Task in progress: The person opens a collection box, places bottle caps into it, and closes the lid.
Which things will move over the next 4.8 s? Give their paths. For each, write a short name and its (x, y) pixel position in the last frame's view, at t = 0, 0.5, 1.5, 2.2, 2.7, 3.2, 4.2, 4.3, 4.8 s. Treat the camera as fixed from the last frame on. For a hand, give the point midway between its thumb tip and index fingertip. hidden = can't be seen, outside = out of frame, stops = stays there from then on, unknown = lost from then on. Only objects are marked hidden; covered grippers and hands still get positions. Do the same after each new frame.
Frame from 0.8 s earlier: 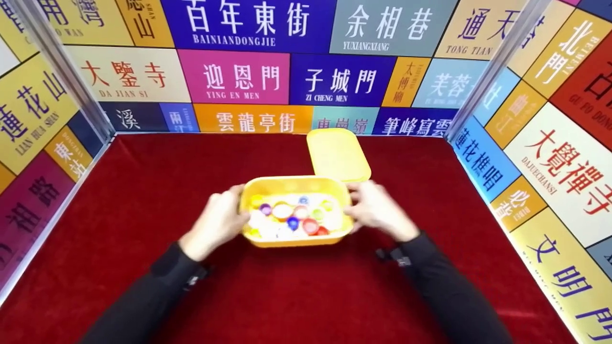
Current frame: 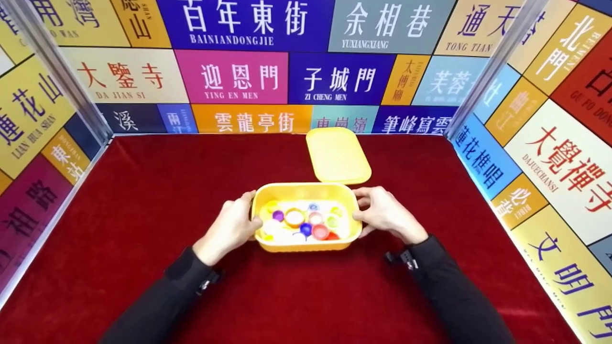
yellow plastic lid: (338, 156) (338, 156) (338, 156) (339, 154) (343, 150) (341, 138) (298, 150) (293, 140) (312, 179)
left hand: (264, 200) (264, 199) (264, 199) (264, 199) (264, 199) (267, 193) (281, 192) (274, 187) (267, 189)
right hand: (356, 202) (359, 186) (358, 156) (356, 166) (360, 159) (356, 156) (333, 169) (342, 161) (363, 156)

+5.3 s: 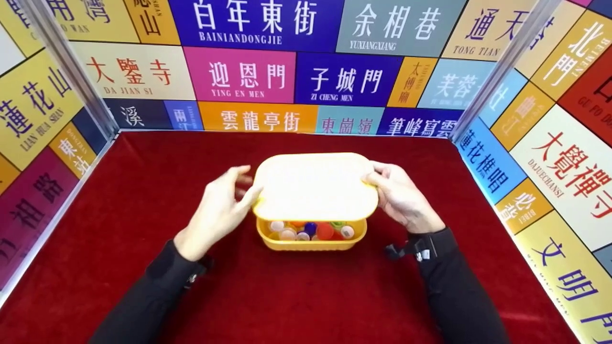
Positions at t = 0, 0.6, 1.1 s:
yellow plastic lid: (316, 187) (311, 207) hidden
left hand: (266, 176) (267, 190) unknown
right hand: (362, 167) (356, 183) unknown

